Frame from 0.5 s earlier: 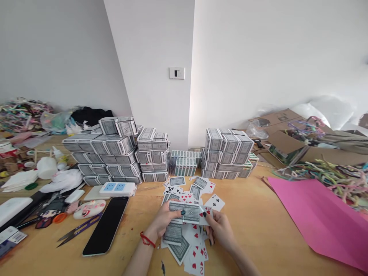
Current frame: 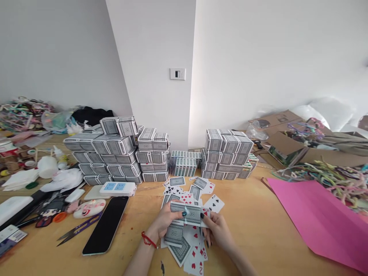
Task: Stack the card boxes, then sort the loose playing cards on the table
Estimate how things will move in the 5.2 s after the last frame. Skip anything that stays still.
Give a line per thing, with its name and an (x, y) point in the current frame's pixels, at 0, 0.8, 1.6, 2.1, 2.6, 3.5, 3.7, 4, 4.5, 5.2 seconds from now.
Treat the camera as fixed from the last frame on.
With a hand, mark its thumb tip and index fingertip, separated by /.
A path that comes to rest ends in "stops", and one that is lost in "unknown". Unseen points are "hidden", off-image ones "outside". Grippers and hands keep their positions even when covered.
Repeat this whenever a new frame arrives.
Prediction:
interlocked bunch of folded playing cards: (183, 219) (184, 203) (192, 208) stops
left hand: (186, 214)/(182, 204) (183, 207)/(185, 204) (191, 211)/(187, 198) (193, 212)/(186, 200) (191, 214)/(184, 198) (190, 210)/(184, 196) (190, 210)/(184, 197) (190, 211)/(185, 197) (190, 212)/(185, 196) (187, 208)/(182, 193)
right hand: (204, 214)/(206, 230) (211, 207)/(201, 212) (207, 211)/(203, 208) (204, 212)/(204, 214) (205, 212)/(204, 216) (207, 211)/(206, 224) (207, 212)/(206, 225) (206, 213)/(207, 226) (206, 214)/(204, 225) (209, 209)/(208, 220)

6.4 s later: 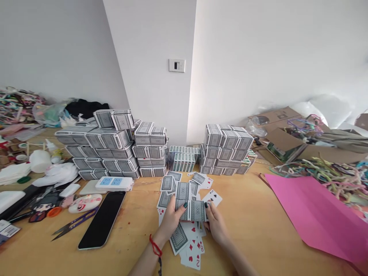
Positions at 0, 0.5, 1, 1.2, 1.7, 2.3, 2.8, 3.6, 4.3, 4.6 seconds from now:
interlocked bunch of folded playing cards: (189, 205) (172, 192) (190, 206) (189, 206) (187, 204) (188, 204) (191, 207) (187, 201) (184, 199) (184, 199)
left hand: (186, 204)/(184, 193) (178, 199)/(171, 189) (191, 210)/(188, 202) (190, 210)/(186, 199) (190, 209)/(184, 194) (188, 207)/(181, 193) (192, 209)/(186, 196) (189, 206)/(182, 194) (186, 203)/(181, 192) (185, 202)/(181, 192)
right hand: (206, 204)/(203, 211) (205, 211)/(202, 198) (198, 213)/(202, 198) (200, 210)/(201, 197) (203, 208)/(200, 200) (203, 211)/(205, 210) (207, 206)/(206, 211) (203, 206)/(203, 217) (203, 207)/(202, 216) (207, 204)/(206, 210)

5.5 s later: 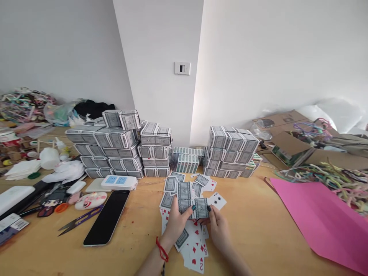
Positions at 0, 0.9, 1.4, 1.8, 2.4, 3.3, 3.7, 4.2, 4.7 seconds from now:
interlocked bunch of folded playing cards: (190, 202) (197, 220) (194, 214) (190, 205) (178, 194) (178, 194) (178, 193) (180, 195) (181, 196)
four of clubs playing card: (217, 202) (217, 202) (215, 202) (215, 204) (211, 197) (205, 203) (204, 204) (198, 210) (199, 212)
left hand: (191, 206)/(184, 193) (193, 215)/(197, 208) (190, 209)/(191, 203) (185, 204)/(185, 195) (175, 197)/(173, 191) (174, 196)/(173, 190) (175, 196)/(173, 190) (176, 196)/(175, 192) (177, 197)/(176, 193)
right hand: (209, 209)/(203, 213) (214, 204)/(211, 200) (218, 202)/(218, 194) (217, 207)/(220, 195) (220, 200)/(218, 212) (209, 207)/(205, 204) (208, 208)/(205, 204) (205, 210)/(199, 206) (205, 211)/(198, 209)

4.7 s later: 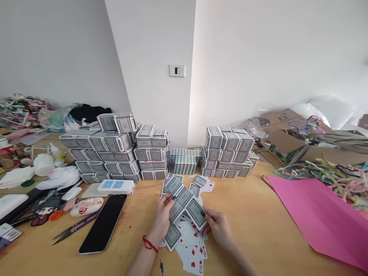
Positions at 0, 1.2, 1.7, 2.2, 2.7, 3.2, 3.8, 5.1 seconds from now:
interlocked bunch of folded playing cards: (179, 198) (184, 203) (187, 205) (188, 206) (190, 206) (184, 216) (185, 214) (185, 203)
left hand: (175, 199)/(174, 195) (180, 203)/(177, 200) (183, 206)/(181, 204) (185, 208)/(183, 206) (187, 206)/(186, 203) (175, 197)/(178, 199) (178, 199)/(176, 207) (183, 204)/(184, 201)
right hand: (203, 212)/(196, 210) (203, 211)/(197, 210) (204, 210)/(197, 212) (206, 209)/(199, 212) (207, 208)/(204, 212) (201, 214)/(199, 221) (202, 212)/(202, 221) (203, 209)/(201, 208)

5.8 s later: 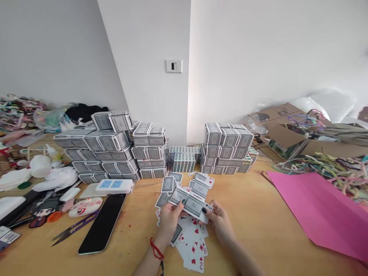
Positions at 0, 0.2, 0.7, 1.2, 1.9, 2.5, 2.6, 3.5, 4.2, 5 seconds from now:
interlocked bunch of folded playing cards: (189, 202) (188, 202) (188, 201) (188, 201) (188, 200) (192, 200) (192, 200) (194, 207) (189, 211) (182, 209)
four of clubs playing card: (204, 212) (203, 212) (203, 212) (203, 212) (203, 211) (208, 207) (208, 207) (211, 205) (206, 210) (203, 210)
left hand: (185, 202)/(186, 203) (185, 202)/(185, 202) (184, 202)/(184, 201) (184, 202)/(184, 203) (183, 202)/(183, 202) (189, 206)/(191, 202) (189, 206)/(190, 203) (181, 206)/(184, 195) (188, 204)/(189, 204) (188, 205)/(187, 204)
right hand: (205, 209)/(211, 212) (205, 209)/(210, 211) (205, 210)/(212, 214) (205, 210)/(213, 213) (206, 209)/(212, 212) (208, 204)/(206, 206) (208, 204)/(207, 207) (211, 207)/(212, 211) stops

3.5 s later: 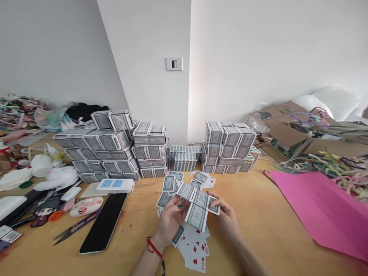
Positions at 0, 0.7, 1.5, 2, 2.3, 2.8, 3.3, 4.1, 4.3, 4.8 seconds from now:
interlocked bunch of folded playing cards: (195, 206) (191, 211) (184, 208) (179, 207) (171, 203) (167, 205) (166, 203) (169, 200) (170, 201) (174, 206)
four of clubs playing card: (212, 205) (207, 210) (204, 210) (203, 208) (205, 204) (200, 201) (185, 203) (187, 197) (190, 199) (194, 202)
left hand: (182, 205)/(185, 194) (189, 204)/(191, 204) (189, 205)/(188, 204) (180, 199)/(178, 204) (173, 199)/(176, 199) (168, 199)/(169, 200) (168, 197)/(169, 199) (169, 195)/(169, 197) (172, 195)/(171, 196) (176, 199)/(174, 200)
right hand: (212, 207)/(213, 210) (207, 206)/(211, 210) (208, 206)/(211, 210) (209, 205)/(205, 205) (211, 204)/(208, 208) (203, 204)/(201, 191) (189, 208)/(185, 190) (191, 192)/(186, 187) (194, 196)/(188, 190) (198, 198)/(192, 195)

